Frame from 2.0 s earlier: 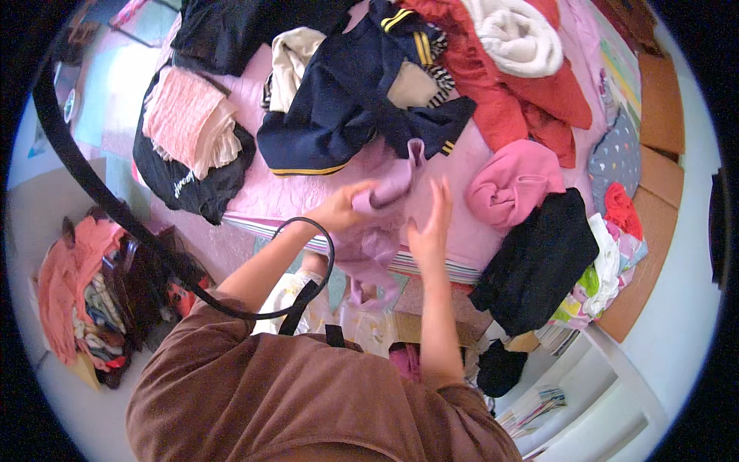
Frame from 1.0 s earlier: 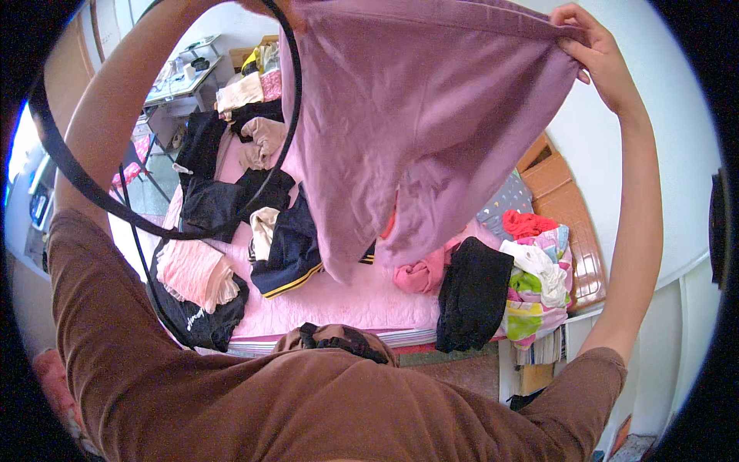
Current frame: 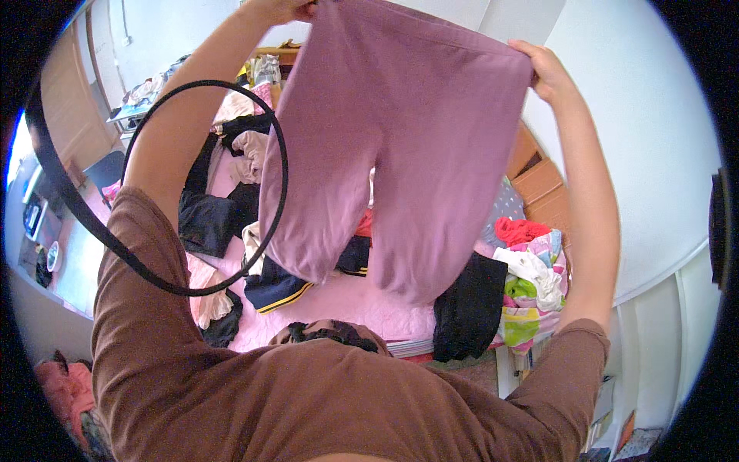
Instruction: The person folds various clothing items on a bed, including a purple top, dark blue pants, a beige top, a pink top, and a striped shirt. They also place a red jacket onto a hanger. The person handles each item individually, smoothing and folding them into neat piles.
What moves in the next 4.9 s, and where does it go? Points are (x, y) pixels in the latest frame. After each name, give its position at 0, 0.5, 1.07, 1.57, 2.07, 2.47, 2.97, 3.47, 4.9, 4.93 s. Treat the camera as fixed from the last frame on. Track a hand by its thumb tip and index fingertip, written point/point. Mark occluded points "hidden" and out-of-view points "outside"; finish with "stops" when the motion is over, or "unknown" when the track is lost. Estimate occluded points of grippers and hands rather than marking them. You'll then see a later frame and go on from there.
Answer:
purple pants: (390, 133) (419, 104) (436, 125) (424, 141) (394, 179) (333, 293) (362, 237) (420, 251) (314, 332) (314, 332)
left hand: outside/(334, 3) outside/(375, 13) (332, 123)/(350, 126) (325, 133)/(332, 113) (355, 201)/(359, 192) (357, 292)/(367, 282) (379, 240)/(390, 228) (405, 296)/(408, 291) (276, 346)/(277, 349) (275, 353)/(276, 355)
right hand: (510, 40)/(504, 45) (509, 13)/(508, 0) (550, 24)/(545, 12) (579, 59)/(581, 49) (533, 14)/(530, 10) (383, 271)/(374, 260) (396, 273)/(414, 242) (412, 332)/(423, 325) (366, 324)/(372, 322) (366, 324)/(372, 322)

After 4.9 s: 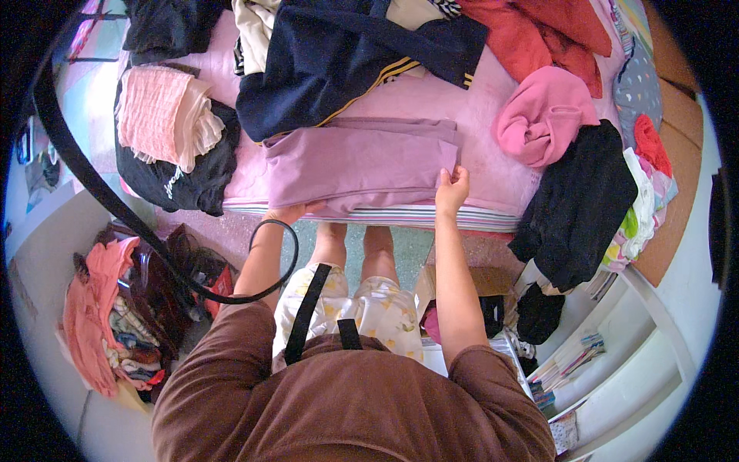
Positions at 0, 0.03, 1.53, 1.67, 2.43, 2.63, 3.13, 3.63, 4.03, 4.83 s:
purple pants: (361, 165) (362, 165) (401, 173) (408, 167) (407, 174) (414, 182) (525, 171) (454, 90) outside outside
navy pants with yellow stripes: (335, 64) (335, 64) (335, 64) (335, 64) (335, 64) (335, 64) (344, 43) (372, 38) (374, 98) (664, 281)
left hand: (299, 185)/(301, 187) (298, 193)/(299, 196) (431, 225)/(431, 181) (433, 220)/(443, 189) (358, 156)/(346, 136) (303, 89)/(266, 69) (360, 151)/(338, 121) (368, 208)/(359, 187) (358, 260)/(354, 250) unknown
right hand: (445, 169)/(454, 168) (445, 168)/(455, 168) (437, 188)/(413, 185) (451, 195)/(436, 190) (437, 179)/(440, 170) (453, 197)/(453, 183) (560, 219)/(548, 189) (523, 129)/(501, 102) outside unknown

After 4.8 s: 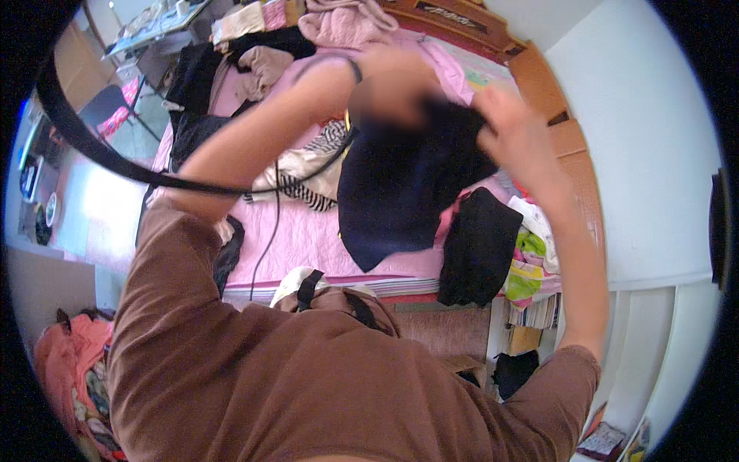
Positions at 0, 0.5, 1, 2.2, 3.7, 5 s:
navy pants with yellow stripes: (404, 179) (548, 106) (489, 111) (476, 29) (509, 49) (471, 52)
left hand: (415, 120)/(422, 96) (584, 6)/outside unknown
right hand: (489, 132)/(480, 108) (629, 6)/(641, 21) unknown

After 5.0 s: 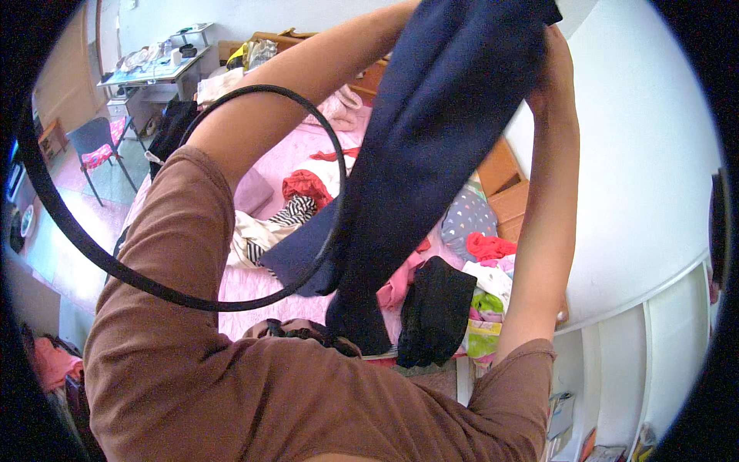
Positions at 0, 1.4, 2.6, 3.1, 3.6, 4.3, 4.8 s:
navy pants with yellow stripes: (427, 139) (460, 203) (450, 174) (415, 149) (447, 146) (464, 167) (434, 153)
left hand: (524, 19)/(523, 30) (396, 169)/(422, 166) (429, 80)/(433, 73) (442, 47)/(437, 46) (350, 73)/(364, 97) (385, 117)/(389, 120) (330, 102)/(325, 102)
right hand: (545, 38)/(534, 31) (644, 150)/(633, 126) (560, 127)/(555, 105) (509, 84)/(512, 87) (571, 97)/(564, 85) (601, 98)/(597, 88) (603, 125)/(606, 115)

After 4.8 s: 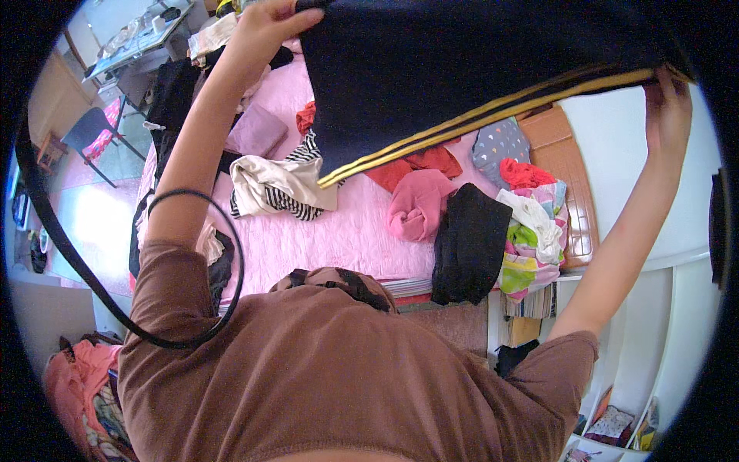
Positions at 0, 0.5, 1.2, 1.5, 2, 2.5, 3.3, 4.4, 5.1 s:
navy pants with yellow stripes: (462, 69) (404, 129) (363, 252) (410, 240) (337, 249) (305, 262) (336, 264) (344, 258) (305, 69)
left hand: (313, 21)/(308, 22) (300, 87)/(320, 86) (373, 256)/(382, 258) (411, 265)/(418, 265) (277, 254)/(279, 250) (253, 268)/(253, 263) (347, 282)/(343, 271) (268, 259)/(255, 252) (277, 259)/(245, 237)

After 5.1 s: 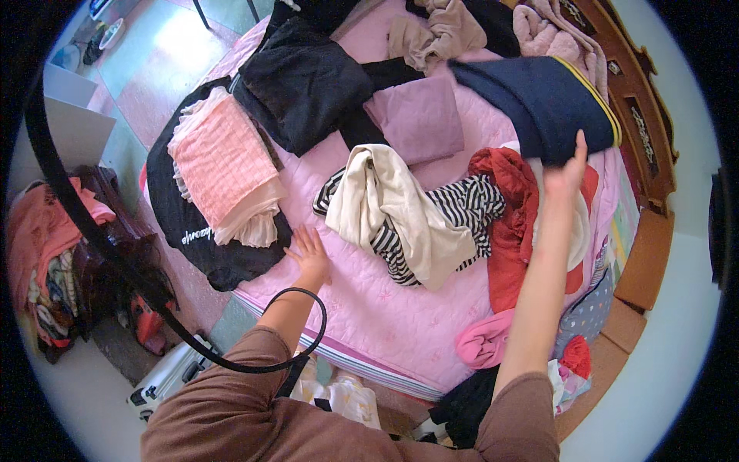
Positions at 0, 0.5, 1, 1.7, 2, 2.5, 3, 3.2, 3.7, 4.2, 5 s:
navy pants with yellow stripes: (543, 106) (491, 83) (491, 83) (491, 83) (491, 83) (491, 83) (491, 83) (491, 83) (491, 83) (491, 83) hidden
beige top: (436, 35) (436, 35) (444, 1) (400, 394) (428, 407) (509, 433) (564, 447) outside (577, 411) outside outside
left hand: (329, 281)/(310, 229) (325, 279)/(310, 235) (320, 262)/(311, 233) (376, 337)/(409, 329) (410, 360)/(432, 367) outside unknown
right hand: (572, 135)/(561, 124) (416, 65)/(419, 61) outside (488, 437)/(496, 407) (498, 451)/(502, 440) outside/(546, 461) unknown

